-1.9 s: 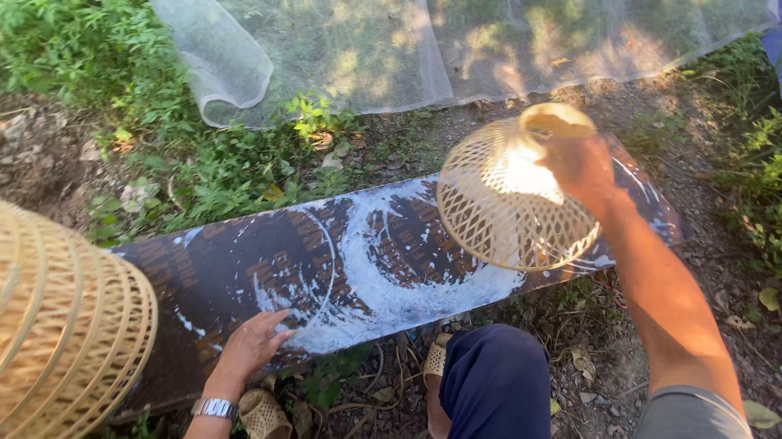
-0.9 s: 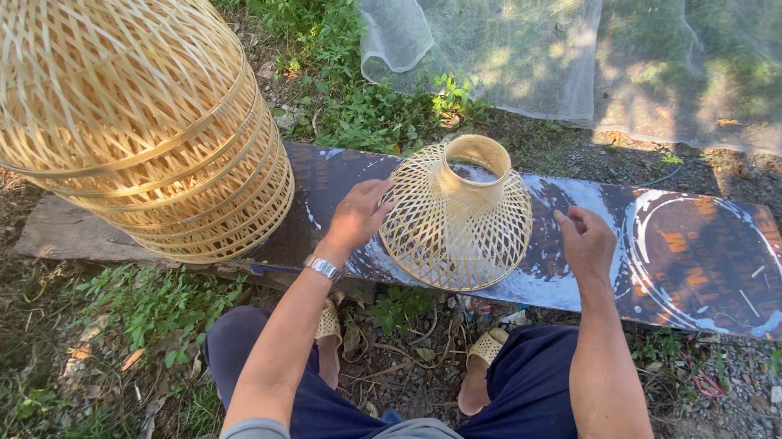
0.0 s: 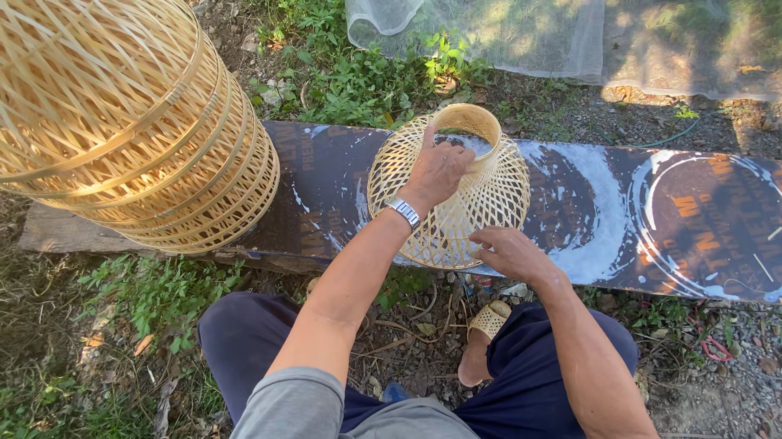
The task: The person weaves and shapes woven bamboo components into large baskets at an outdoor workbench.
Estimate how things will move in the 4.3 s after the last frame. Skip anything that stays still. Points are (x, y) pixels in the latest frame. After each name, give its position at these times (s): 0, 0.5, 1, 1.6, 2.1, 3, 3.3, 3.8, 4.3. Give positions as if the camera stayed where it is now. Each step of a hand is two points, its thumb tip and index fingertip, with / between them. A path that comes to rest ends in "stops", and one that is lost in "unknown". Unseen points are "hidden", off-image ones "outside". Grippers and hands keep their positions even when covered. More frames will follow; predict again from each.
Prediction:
small woven bamboo cone with collar: (450, 187) (447, 197) (448, 190) (446, 193) (445, 193) (446, 191) (444, 181) (425, 181) (424, 179)
left hand: (460, 163)/(463, 165) (500, 144)/(486, 100) (500, 152)/(488, 115) (497, 154)/(487, 116) (496, 157)/(486, 118) (439, 178)/(443, 146) (453, 155)/(454, 152) (446, 160)/(442, 154) (445, 159)/(441, 154)
right hand: (477, 251)/(474, 236) (479, 235)/(477, 224) (454, 227)/(446, 204) (447, 227)/(439, 208) (443, 230)/(438, 213) (499, 237)/(503, 230) (479, 238)/(477, 228) (447, 252)/(437, 226) (445, 253)/(437, 229)

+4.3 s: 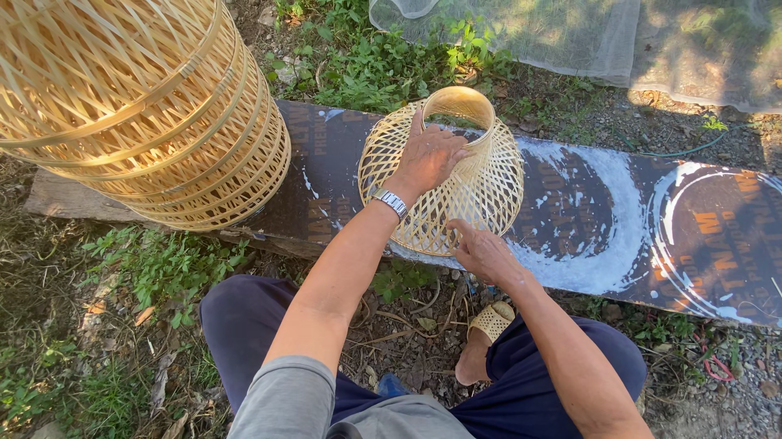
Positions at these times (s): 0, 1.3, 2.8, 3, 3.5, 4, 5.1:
small woven bamboo cone with collar: (442, 173) (431, 174) (429, 174) (429, 174) (412, 173) (413, 172) (411, 179)
left hand: (466, 154)/(462, 148) (453, 155)/(459, 135) (449, 153)/(456, 133) (450, 152)/(455, 134) (445, 148)/(439, 121) (441, 149)/(440, 130) (437, 157)/(432, 127)
right hand: (457, 250)/(452, 225) (463, 247)/(453, 223) (477, 239)/(467, 218) (474, 238)/(469, 215) (456, 238)/(455, 215) (453, 241)/(448, 218) (462, 235)/(462, 218)

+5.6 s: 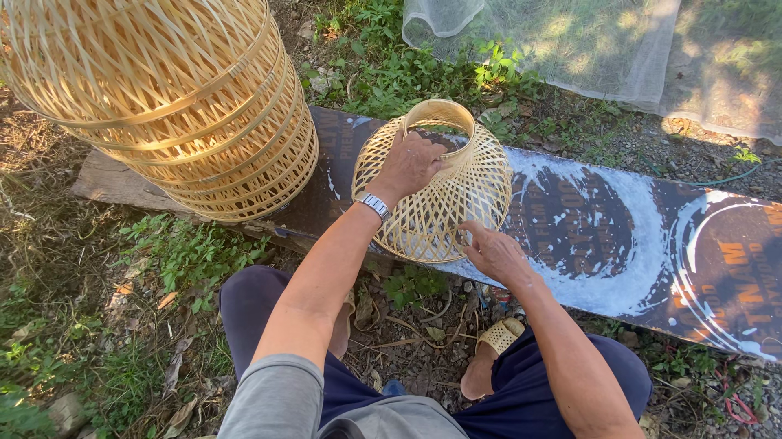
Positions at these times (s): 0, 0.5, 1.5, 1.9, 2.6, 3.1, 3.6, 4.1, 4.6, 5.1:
left hand: (444, 166)/(440, 156) (439, 203)/(440, 187) (422, 239)/(426, 231) stops
right hand: (466, 250)/(463, 227) (467, 247)/(466, 225) (470, 246)/(466, 227) (467, 247)/(466, 228) (491, 230)/(491, 212) (460, 250)/(454, 229) (459, 250)/(453, 228) (488, 227)/(486, 210) stops

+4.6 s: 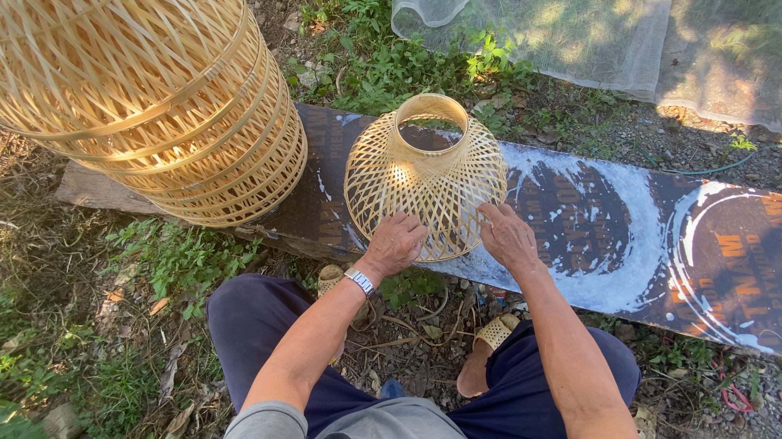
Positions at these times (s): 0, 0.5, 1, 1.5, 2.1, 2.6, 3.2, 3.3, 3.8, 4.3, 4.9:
left hand: (416, 240)/(420, 236) (418, 241)/(420, 235) (415, 238)/(421, 232) (448, 155)/(449, 122) (461, 151)/(450, 131) (446, 160)/(445, 132) (436, 153)/(442, 133) (443, 152)/(442, 131) (431, 165)/(434, 138) (425, 161)/(433, 141) (420, 134)/(412, 113)
right hand: (486, 225)/(482, 208) (486, 226)/(484, 208) (483, 219)/(486, 207) (495, 218)/(500, 206) (481, 240)/(483, 228) (476, 246)/(471, 222) (474, 243)/(476, 231) (475, 242)/(479, 231) (465, 249)/(460, 224) (466, 245)/(458, 222) (506, 219)/(515, 199)

